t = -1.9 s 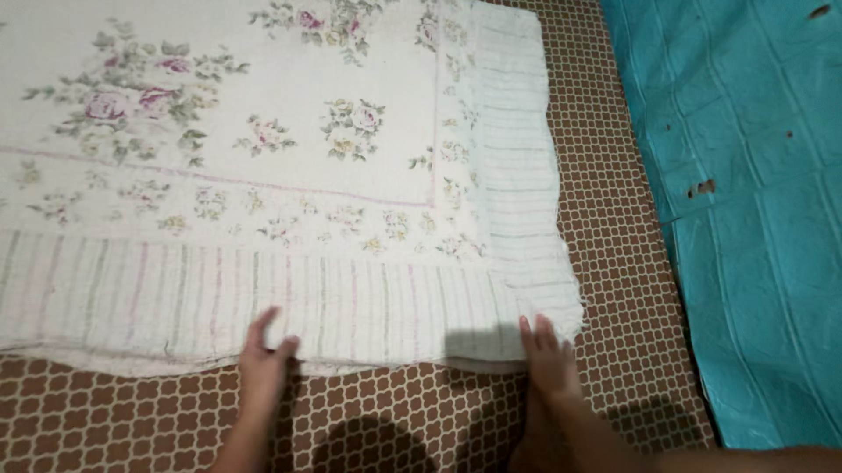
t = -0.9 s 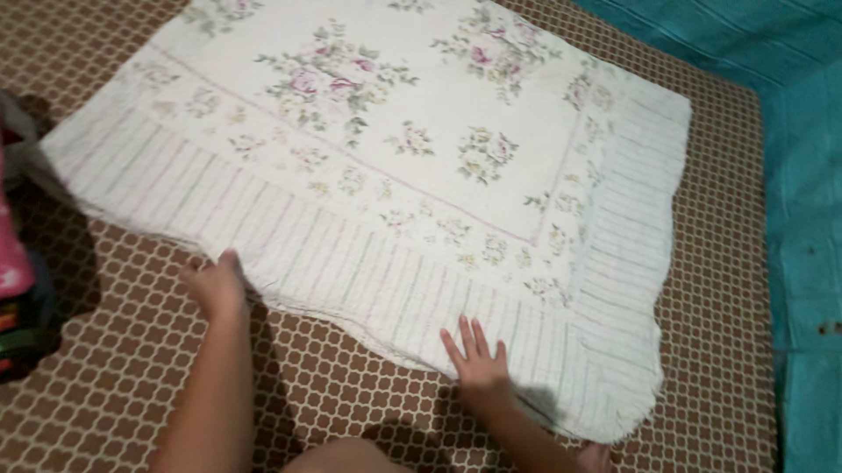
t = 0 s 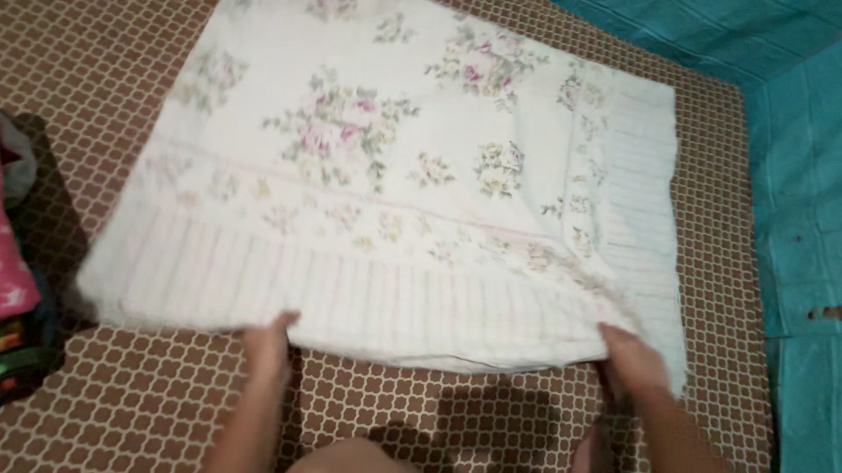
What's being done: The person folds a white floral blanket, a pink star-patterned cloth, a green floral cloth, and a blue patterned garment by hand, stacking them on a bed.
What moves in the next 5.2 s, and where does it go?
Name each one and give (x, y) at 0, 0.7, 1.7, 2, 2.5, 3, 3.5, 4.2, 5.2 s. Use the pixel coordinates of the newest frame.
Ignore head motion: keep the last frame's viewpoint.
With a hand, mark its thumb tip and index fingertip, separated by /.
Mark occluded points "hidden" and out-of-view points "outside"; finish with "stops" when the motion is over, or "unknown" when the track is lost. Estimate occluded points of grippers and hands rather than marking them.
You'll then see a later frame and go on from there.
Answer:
white floral blanket: (401, 184) (410, 170) (430, 217) (434, 217) (429, 219) (425, 214) (413, 212) (413, 209) (385, 207)
left hand: (293, 314)/(267, 310) (184, 221)/(170, 207) (96, 207)/(76, 200) (141, 153)/(141, 155) (240, 127)/(229, 137) (282, 107)/(274, 98) (204, 190)/(183, 176) (171, 186)/(142, 191) (242, 252)/(247, 204)
right hand: (605, 347)/(598, 330) (707, 289)/(689, 277) (745, 261)/(742, 244) (718, 250)/(710, 234) (650, 176)/(646, 173) (622, 158)/(625, 139) (420, 242)/(414, 211) (412, 265)/(413, 235) (349, 164)/(360, 146)

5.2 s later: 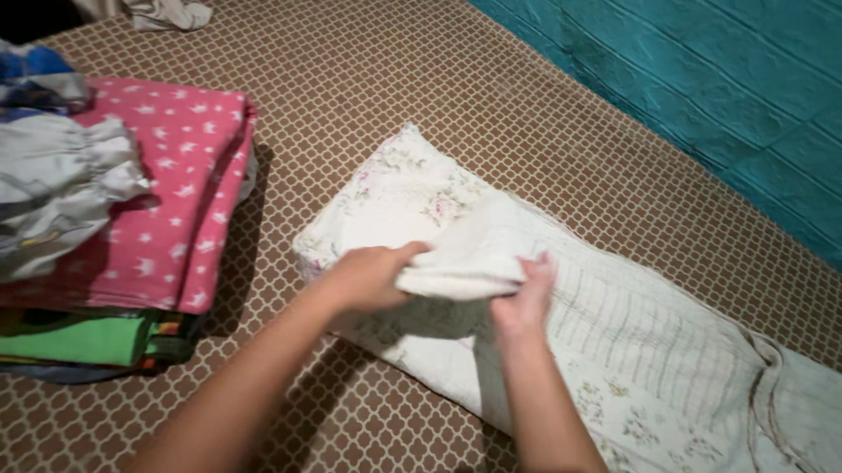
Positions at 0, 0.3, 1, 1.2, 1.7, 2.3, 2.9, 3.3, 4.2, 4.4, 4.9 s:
white floral blanket: (539, 315) (563, 317) (546, 318) (542, 310) (533, 318) (503, 311) (599, 347) (623, 355) (623, 355) (623, 355) (609, 346)
left hand: (407, 296)/(429, 256) (333, 273)/(327, 260) (310, 247)/(299, 244) (305, 252)/(289, 249) (305, 255)/(292, 254) (354, 277)/(342, 279) (501, 326)/(484, 311) (599, 351)/(594, 300) (592, 355)/(577, 313) (587, 349)/(578, 313) (610, 400)/(605, 356)
right hand: (523, 259)/(538, 247) (552, 226)/(572, 215) (475, 295)/(487, 265) (491, 333)/(497, 302) (567, 375)/(581, 348) (629, 416)/(649, 391) (824, 455)/outside (797, 423)/(829, 405) outside outside outside

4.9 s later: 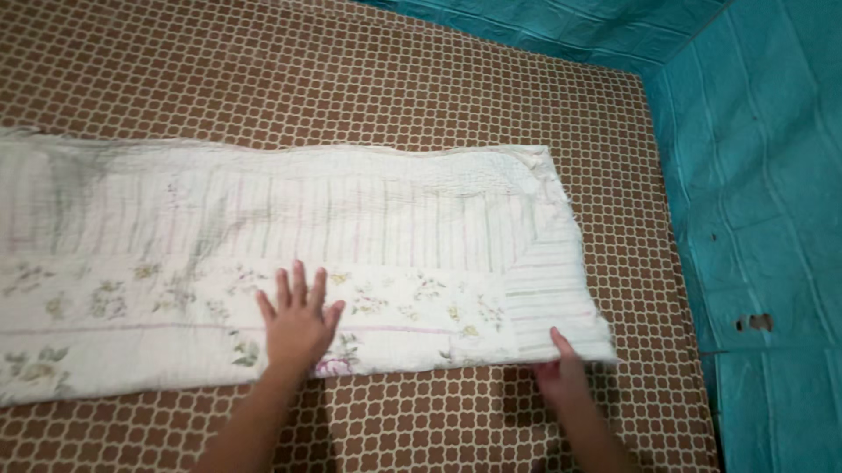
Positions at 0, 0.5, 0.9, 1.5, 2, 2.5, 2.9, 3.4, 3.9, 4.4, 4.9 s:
white floral blanket: (289, 263) (240, 269) (164, 277) (161, 286) (142, 299) (159, 299) (287, 260) (240, 306) (235, 279) (213, 292) (229, 280)
left hand: (340, 301)/(320, 266) (349, 307)/(328, 276) (233, 244)/(285, 243) (238, 292)/(210, 281) (176, 324)/(99, 301) (288, 264)/(256, 262) (352, 242)/(373, 236) (137, 288)/(176, 285) (136, 260)/(108, 250) (197, 326)/(159, 307) (101, 279)/(83, 270)
right hand: (553, 331)/(548, 323) (552, 187)/(555, 165) (305, 210)/(327, 209) (303, 369)/(285, 335) (364, 313)/(384, 288) (378, 272)/(391, 229) (365, 235)/(348, 158) (202, 415)/(198, 340) (294, 415)/(273, 354) (258, 461)/(210, 435) (219, 434)/(186, 403)

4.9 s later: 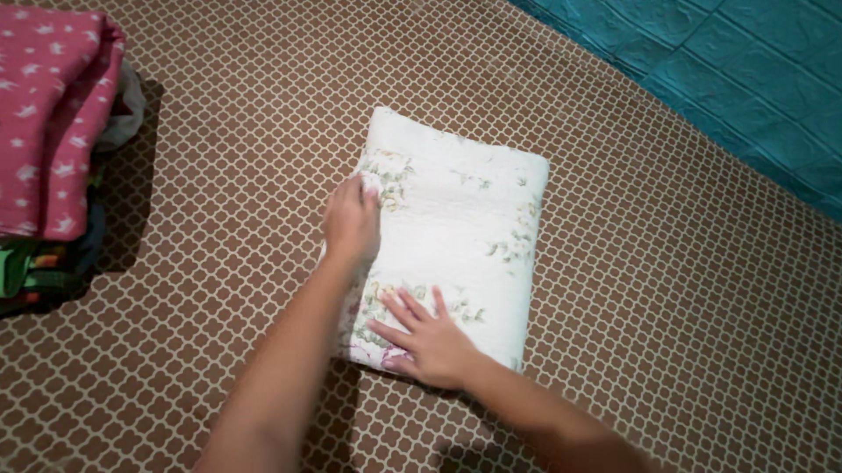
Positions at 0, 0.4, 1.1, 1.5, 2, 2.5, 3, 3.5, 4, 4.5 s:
white floral blanket: (445, 247) (454, 253) (442, 254) (432, 250) (428, 244) (440, 244) (442, 257) (332, 227) (259, 142) (285, 132)
left hand: (369, 194)/(358, 180) (390, 141)/(378, 135) (478, 165)/(478, 162) (530, 174)/(520, 169) (542, 137)/(543, 138) (414, 213)/(414, 172) (375, 257)/(371, 238) (253, 249)/(250, 233) (190, 184)/(146, 171) (212, 164)/(179, 164)
right hand: (386, 365)/(372, 323) (367, 351)/(356, 311) (368, 355)/(362, 317) (472, 300)/(501, 263) (469, 298)/(506, 276) (469, 303)/(507, 273) (515, 313)/(515, 311) (412, 271)/(421, 264) (342, 171)/(353, 167) (364, 167)/(377, 166)

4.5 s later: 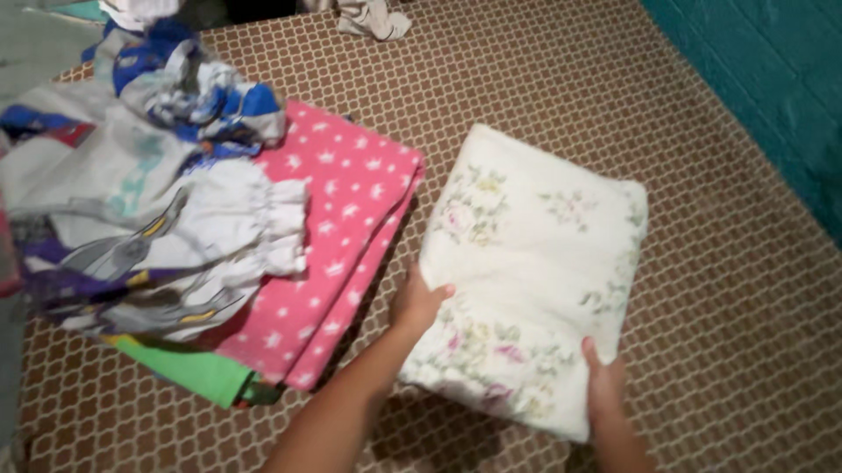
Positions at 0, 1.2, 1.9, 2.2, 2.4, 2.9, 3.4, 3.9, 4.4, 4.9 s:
white floral blanket: (529, 279) (534, 278) (560, 281) stops
white and blue cartoon-print cloth with ruffled ends: (151, 197) (151, 197) (151, 197) (151, 197) (151, 197) (151, 197) (151, 197) (151, 197) (151, 197) (188, 196)
left hand: (452, 289)/(417, 264) (509, 330)/(500, 290) (507, 405)/(483, 343) (347, 281)/(307, 189) (304, 299)/(232, 206) (193, 194)/(184, 204) (113, 192)/(110, 199) outside outside (170, 241)/(98, 182)
right hand: (586, 343)/(593, 337) (567, 298)/(591, 275) (522, 374)/(542, 332) (473, 377)/(500, 325) (430, 378)/(456, 318) (342, 362)/(371, 291) (326, 368)/(352, 294) (223, 408)/(234, 323) (176, 437)/(187, 343) (300, 439)/(336, 339)

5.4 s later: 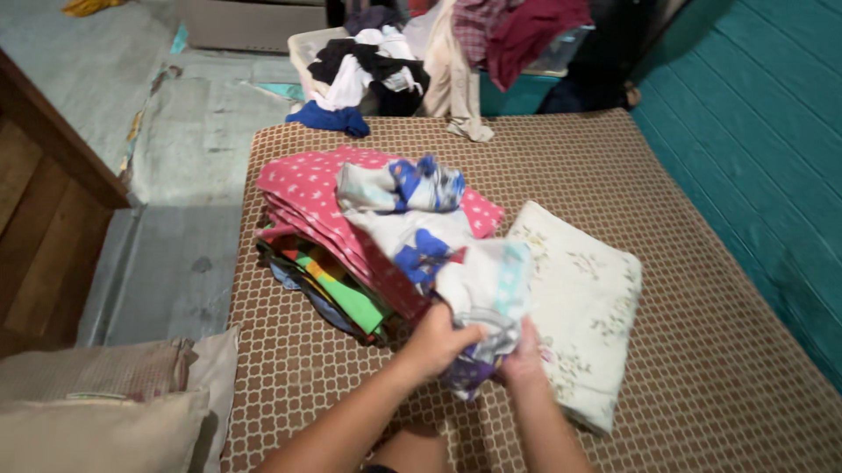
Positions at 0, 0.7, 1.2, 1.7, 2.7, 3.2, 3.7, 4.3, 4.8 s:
white and blue cartoon-print cloth with ruffled ends: (441, 263) (631, 328) (765, 442) outside (636, 435) (607, 385) (587, 351) (558, 343) (558, 343)
left hand: (484, 329)/(481, 294) (491, 294)/(506, 250) (573, 257)/(564, 249) (573, 369)/(569, 327) (541, 241)/(526, 231) (666, 401)/(640, 384) (551, 282)/(551, 287) (546, 339)/(543, 300) (582, 351)/(582, 347)
right hand: (521, 300)/(495, 291) outside outside outside outside (695, 440)/(693, 436) (619, 409)/(633, 383) (595, 419)/(621, 409) (613, 409)/(643, 402)

